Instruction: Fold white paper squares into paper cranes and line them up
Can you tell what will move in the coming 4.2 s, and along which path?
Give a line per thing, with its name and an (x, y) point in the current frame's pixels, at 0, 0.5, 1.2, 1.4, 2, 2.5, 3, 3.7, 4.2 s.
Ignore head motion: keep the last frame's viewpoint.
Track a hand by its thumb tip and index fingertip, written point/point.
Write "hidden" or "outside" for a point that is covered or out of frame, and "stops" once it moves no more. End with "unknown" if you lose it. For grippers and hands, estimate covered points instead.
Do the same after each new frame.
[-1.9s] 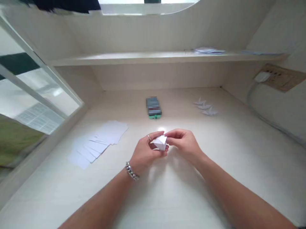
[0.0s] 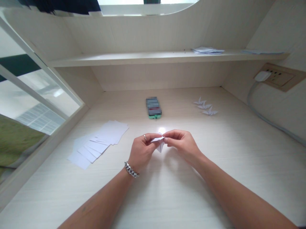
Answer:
partly folded white paper crane: (160, 142) (159, 140) (160, 148) (159, 149) (164, 141) (166, 141) (163, 140) stops
left hand: (164, 140)/(163, 137) (163, 138)/(162, 140) (163, 139)/(161, 140) (160, 134)/(161, 141) (162, 139)/(163, 135) (163, 139)/(164, 137) (162, 138)/(161, 138) (163, 137)/(160, 140) (163, 140)/(161, 139)
right hand: (164, 140)/(163, 137) (162, 141)/(162, 140) (159, 143)/(162, 147) (159, 144)/(161, 147) (162, 139)/(161, 140) (163, 138)/(165, 140) (164, 136)/(161, 139) (162, 136)/(157, 140) (163, 136)/(159, 142)

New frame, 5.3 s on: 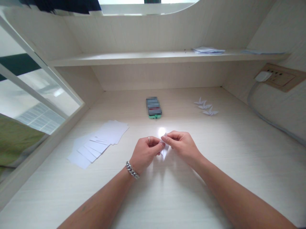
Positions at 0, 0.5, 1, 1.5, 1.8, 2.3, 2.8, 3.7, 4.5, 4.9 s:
partly folded white paper crane: (164, 147) (164, 148) (165, 149) (164, 149) (164, 148) (164, 148) (164, 144) (165, 138) (164, 136) (165, 135)
left hand: (168, 143)/(165, 149) (168, 142)/(167, 149) (168, 144)/(166, 150) (167, 144)/(167, 148) (167, 145)/(166, 148) (168, 144)/(166, 149) (167, 141)/(166, 146) (165, 140)/(161, 134) (168, 141)/(162, 136) (170, 144)/(163, 137)
right hand: (162, 138)/(162, 142) (162, 138)/(160, 141) (162, 137)/(161, 140) (164, 136)/(162, 139) (168, 130)/(161, 135) (165, 135)/(162, 137) (166, 132)/(161, 137) (163, 137)/(165, 139) stops

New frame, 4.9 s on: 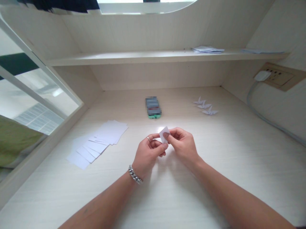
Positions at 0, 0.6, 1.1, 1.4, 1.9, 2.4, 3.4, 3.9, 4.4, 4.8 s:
left hand: (170, 144)/(163, 137) (166, 141)/(164, 145) (166, 141)/(163, 143) (166, 141)/(163, 142) (166, 141)/(164, 144) (170, 146)/(167, 151) (169, 144)/(167, 148) (166, 141)/(164, 144) (167, 144)/(167, 149) (166, 146)/(166, 147)
right hand: (164, 134)/(165, 136) (167, 130)/(168, 132) (166, 132)/(167, 134) (166, 132)/(166, 134) (167, 133)/(166, 133) (167, 133)/(165, 134) (169, 129)/(170, 130) (168, 131)/(169, 131) stops

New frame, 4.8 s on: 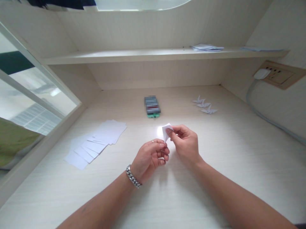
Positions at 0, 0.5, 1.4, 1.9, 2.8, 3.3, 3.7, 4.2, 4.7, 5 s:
partly folded white paper crane: (166, 132) (166, 132) (167, 132) (167, 132) (173, 127) (165, 134) (166, 135) (161, 143) (160, 142) (160, 141)
left hand: (166, 145)/(165, 147) (167, 145)/(164, 147) (164, 142)/(162, 145) (166, 143)/(162, 142) (168, 148)/(170, 154) (169, 145)/(168, 152) (161, 141)/(161, 143) (159, 142)/(158, 140) (160, 139)/(157, 136) (160, 138)/(154, 132)
right hand: (168, 130)/(168, 130) (167, 130)/(167, 130) (168, 130)/(168, 131) (170, 128)/(169, 129) (172, 126)/(174, 128) (164, 133)/(167, 136) (165, 133)/(167, 134) (163, 139)/(160, 139) (161, 141)/(162, 138) (161, 138)/(165, 134)

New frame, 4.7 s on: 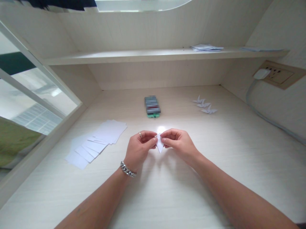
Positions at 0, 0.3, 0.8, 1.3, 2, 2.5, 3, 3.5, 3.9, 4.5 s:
partly folded white paper crane: (160, 142) (160, 140) (162, 137) (159, 138) (158, 141) (157, 141) (159, 144) (156, 143) (157, 142) (153, 139)
left hand: (159, 138)/(156, 136) (159, 137)/(154, 131) (162, 140)/(159, 140) (160, 139)/(159, 137) (157, 138)/(156, 142) (157, 138)/(156, 140) (160, 140)/(159, 142) (155, 141)/(156, 144) (157, 139)/(157, 142) (159, 141)/(156, 137)
right hand: (160, 140)/(161, 138) (161, 137)/(164, 133) (161, 135)/(162, 137) (161, 138)/(160, 140) (160, 140)/(159, 144) (158, 140)/(158, 142) (161, 138)/(161, 140) (158, 142)/(158, 146) (161, 139)/(161, 144) (160, 137)/(161, 140)

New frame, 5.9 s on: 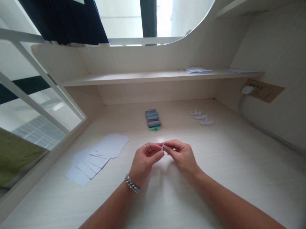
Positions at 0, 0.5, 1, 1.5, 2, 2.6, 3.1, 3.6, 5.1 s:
partly folded white paper crane: (163, 148) (162, 146) (162, 145) (162, 148) (162, 148) (163, 153) (164, 155) stops
right hand: (163, 147)/(161, 145) (163, 148)/(161, 144) (163, 149)/(165, 149) (161, 158)/(162, 149) (163, 151)/(162, 149) (162, 149)/(163, 148) (162, 148)/(163, 148) (163, 148)/(163, 147) (164, 150)/(171, 148)

